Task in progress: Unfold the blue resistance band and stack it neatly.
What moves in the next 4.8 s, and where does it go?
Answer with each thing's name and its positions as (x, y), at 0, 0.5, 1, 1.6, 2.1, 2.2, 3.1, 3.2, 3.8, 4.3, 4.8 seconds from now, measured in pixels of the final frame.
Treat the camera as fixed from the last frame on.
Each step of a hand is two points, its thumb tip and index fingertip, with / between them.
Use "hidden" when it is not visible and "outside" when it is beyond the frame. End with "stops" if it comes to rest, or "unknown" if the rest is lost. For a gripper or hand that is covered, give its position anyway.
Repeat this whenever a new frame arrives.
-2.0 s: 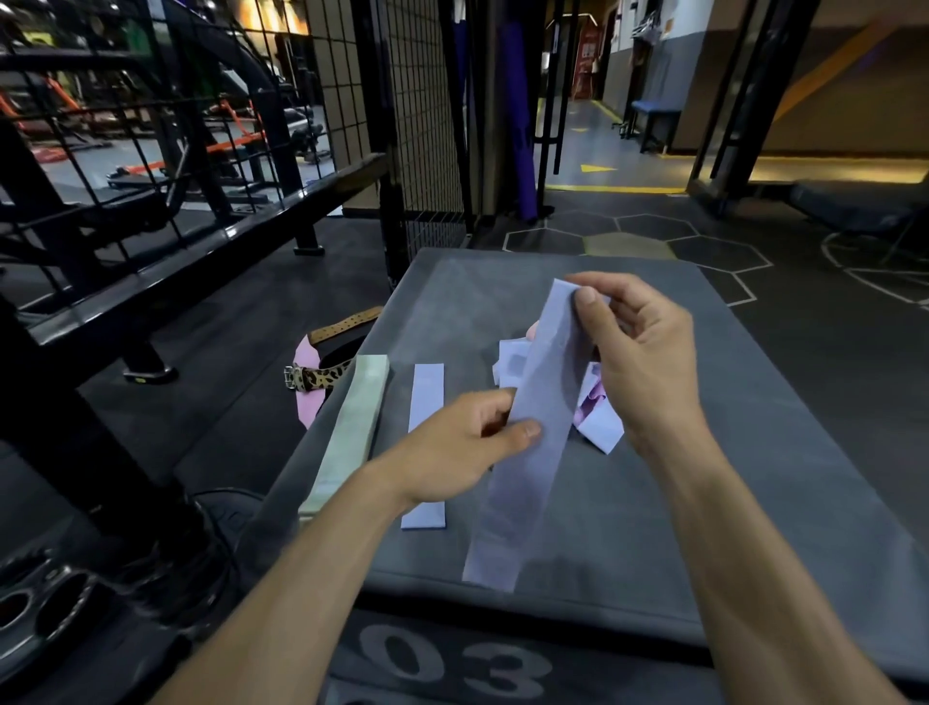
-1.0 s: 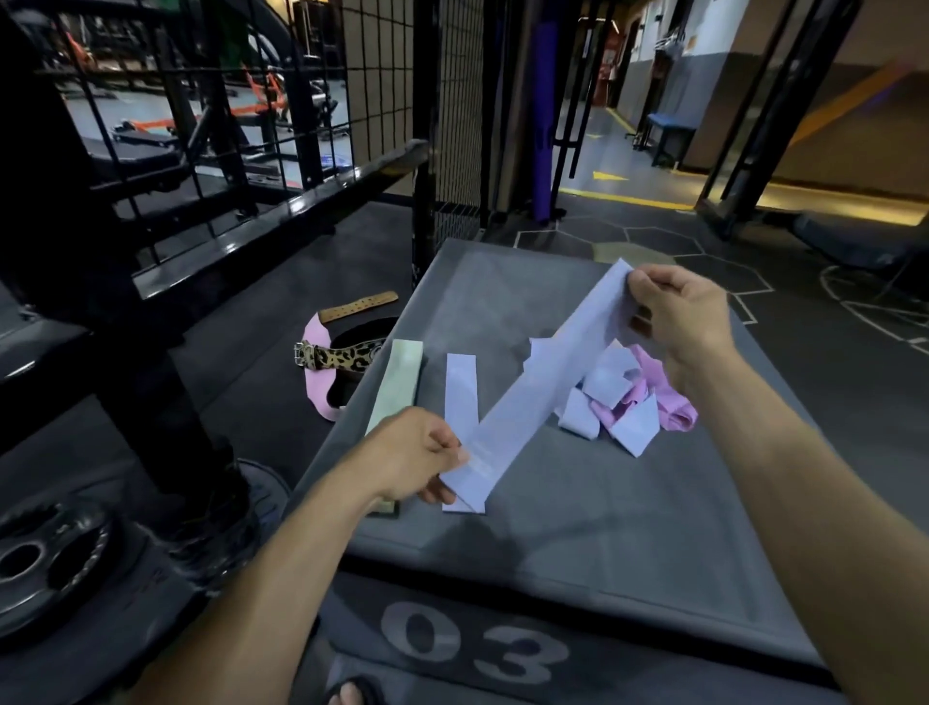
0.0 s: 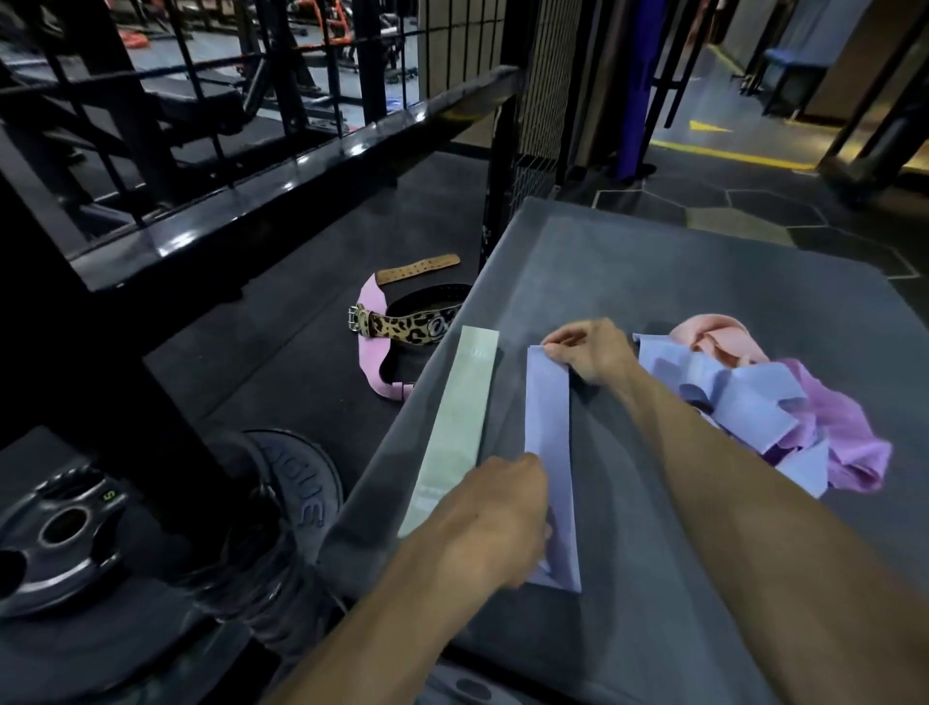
blue resistance band: (755, 403) (755, 403) (755, 403) (755, 403) (755, 403) (755, 403) (755, 403) (756, 404) (760, 410) (876, 318) (792, 509)
left hand: (533, 516)/(527, 509) (540, 524)/(533, 519) (524, 530)/(528, 517) (543, 552)/(538, 539) (545, 597)/(546, 557) (543, 586)/(550, 555) (560, 598)/(550, 570) (580, 592)/(566, 575) (677, 640)/(665, 607) (675, 521)/(687, 525) (816, 449)/(807, 446)
right hand: (547, 350)/(545, 348) (538, 355)/(539, 354) (538, 355)/(536, 351) (541, 354)/(543, 357) (542, 349)/(545, 356) (543, 350)/(545, 356) (639, 344)/(642, 345) (707, 366)/(711, 362) (791, 435)/(788, 435) outside outside

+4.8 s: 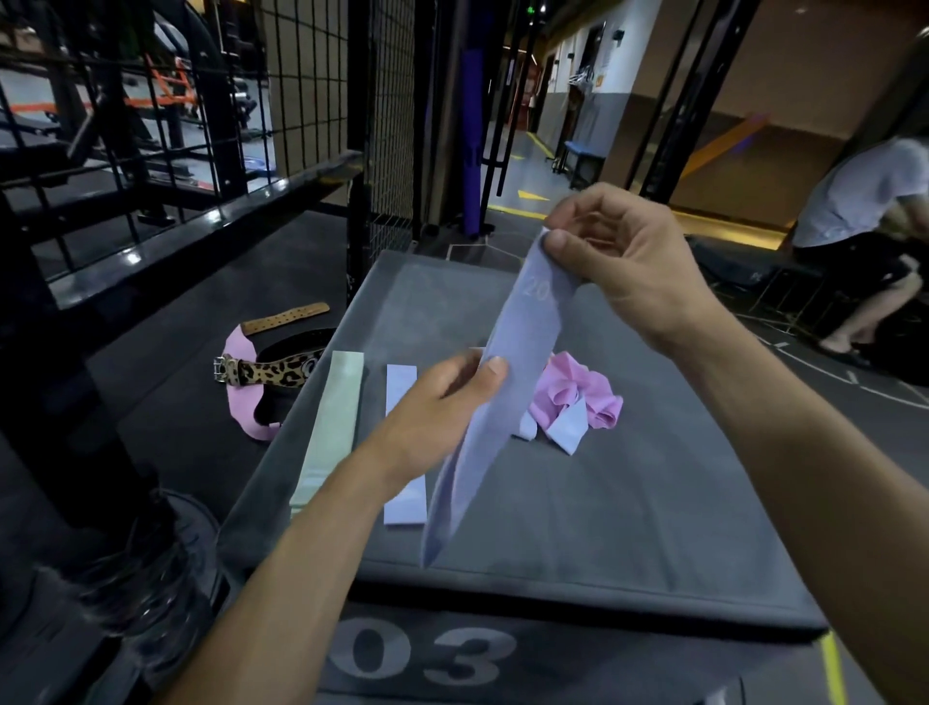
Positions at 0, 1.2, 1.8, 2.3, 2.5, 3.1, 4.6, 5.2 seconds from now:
blue resistance band: (501, 390) (417, 360) (394, 406) (389, 404) (390, 405) (399, 412) stops
left hand: (503, 358)/(512, 365) (384, 425)/(381, 443) (398, 469)/(392, 494) (409, 467)/(397, 482) (408, 467)/(396, 482) (409, 482)/(394, 506) (408, 480)/(409, 499) (396, 430)/(371, 433)
right hand: (546, 243)/(551, 232) (472, 281)/(475, 279) (403, 359)/(405, 356) (395, 367)/(396, 364) stops

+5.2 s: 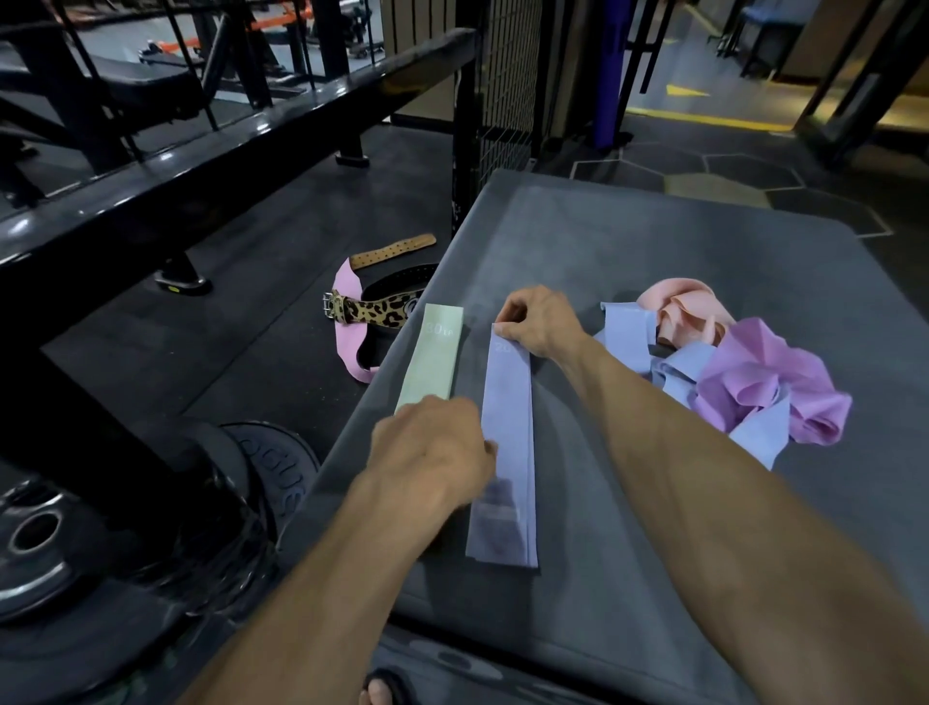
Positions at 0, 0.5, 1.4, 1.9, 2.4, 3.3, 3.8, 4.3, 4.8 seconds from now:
blue resistance band: (509, 436) (531, 394) (529, 393) (519, 417) stops
blue resistance band: (626, 334) (626, 334) (626, 334) (626, 334) (626, 334) (636, 330) (792, 397) outside outside
left hand: (496, 432)/(462, 432) (543, 447)/(503, 402) (541, 445)/(500, 410) (534, 501)/(486, 436) (547, 463)/(490, 420) (574, 448)/(533, 414) (663, 403)/(617, 304) (701, 609)/(717, 628) (725, 555)/(734, 559)
right hand: (499, 328)/(501, 328) (499, 327)/(501, 326) (502, 325)/(502, 325) (501, 322)/(502, 320) (595, 303)/(595, 289) (657, 296)/(644, 292) (804, 293)/(804, 286) outside (801, 603)/(783, 569)

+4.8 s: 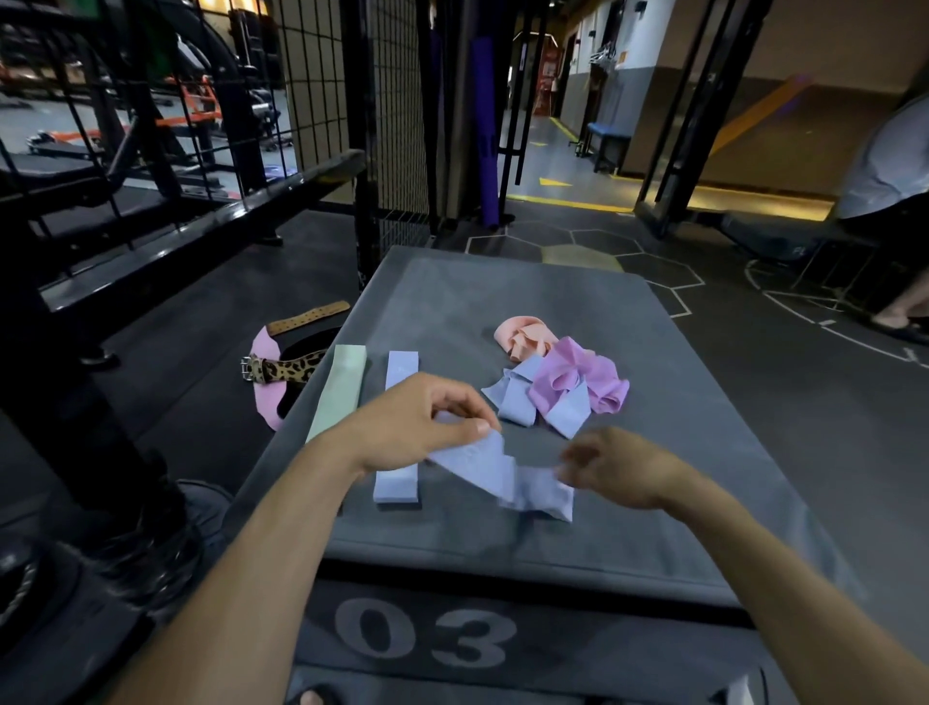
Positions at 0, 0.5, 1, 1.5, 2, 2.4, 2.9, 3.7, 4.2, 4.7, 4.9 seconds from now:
blue resistance band: (501, 474) (513, 454) (485, 448) (464, 367) (433, 361) (401, 347) (385, 391) (396, 409) (397, 414) stops
left hand: (488, 429)/(494, 432) (478, 395)/(473, 352) (476, 338)/(475, 317) (483, 445)/(491, 452) (425, 463)/(419, 476) (382, 429)/(376, 443) (376, 428)/(366, 441) (382, 465)/(382, 480) (375, 470)/(375, 483) (376, 484)/(368, 488) (380, 483)/(368, 486)
right hand: (558, 475)/(556, 465) (513, 421)/(515, 428) (506, 355)/(503, 360) (510, 242)/(510, 244) (498, 253)/(496, 256) (455, 265)/(458, 265) (423, 338)/(423, 330) (412, 356)/(407, 348) stops

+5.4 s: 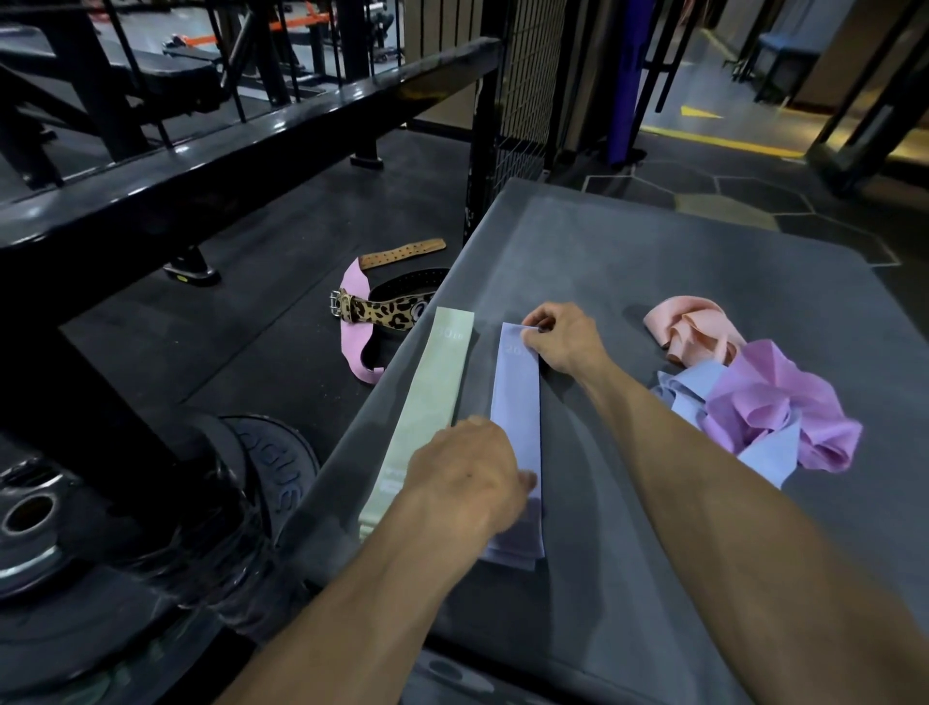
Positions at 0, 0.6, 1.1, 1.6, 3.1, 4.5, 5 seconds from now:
blue resistance band: (518, 430) (516, 419) (515, 420) (513, 422) (559, 468) stops
blue resistance band: (688, 390) (688, 390) (688, 390) (688, 390) (789, 426) outside outside
left hand: (529, 470)/(480, 447) (544, 513)/(500, 469) (531, 527)/(499, 476) (526, 524)/(497, 476) (634, 448)/(617, 461) (801, 637)/(800, 653) (835, 650)/outside
right hand: (528, 337)/(523, 334) (531, 325)/(524, 322) (533, 328)/(526, 331) (517, 332)/(515, 333) (839, 369)/(806, 349) outside (906, 543)/(918, 588)

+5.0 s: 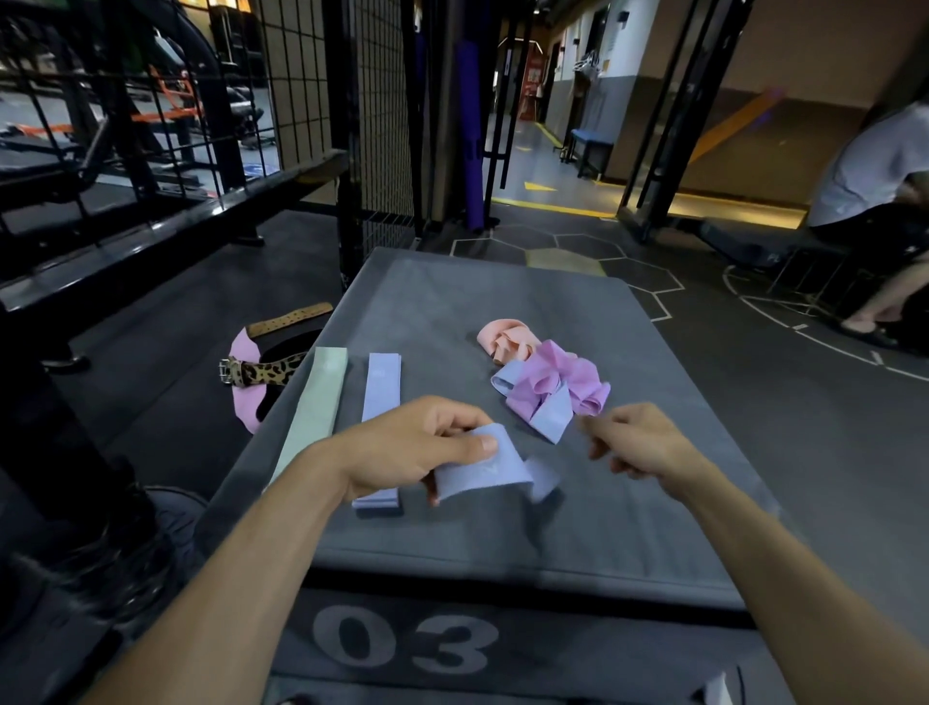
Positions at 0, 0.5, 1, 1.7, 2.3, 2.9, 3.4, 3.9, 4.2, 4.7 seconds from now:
blue resistance band: (493, 465) (515, 473) (488, 454) (454, 333) (389, 402) (382, 421) (382, 423) (384, 425) (382, 418) (383, 415)
left hand: (495, 444)/(494, 466) (476, 398)/(477, 394) (483, 342)/(479, 325) (430, 423)/(421, 440) (378, 451)/(359, 458) (362, 451)/(346, 431) (357, 459)/(346, 441) (360, 467)/(349, 453) (399, 453)/(359, 442) (407, 474)/(370, 445)
right hand: (578, 421)/(589, 444) (507, 435)/(513, 439) (503, 372)/(506, 378) (495, 230)/(499, 233) (401, 319)/(405, 325) (391, 357)/(396, 359) (393, 357)/(398, 359) (393, 360)/(401, 356) (392, 356)/(399, 346) (370, 349)/(388, 355)

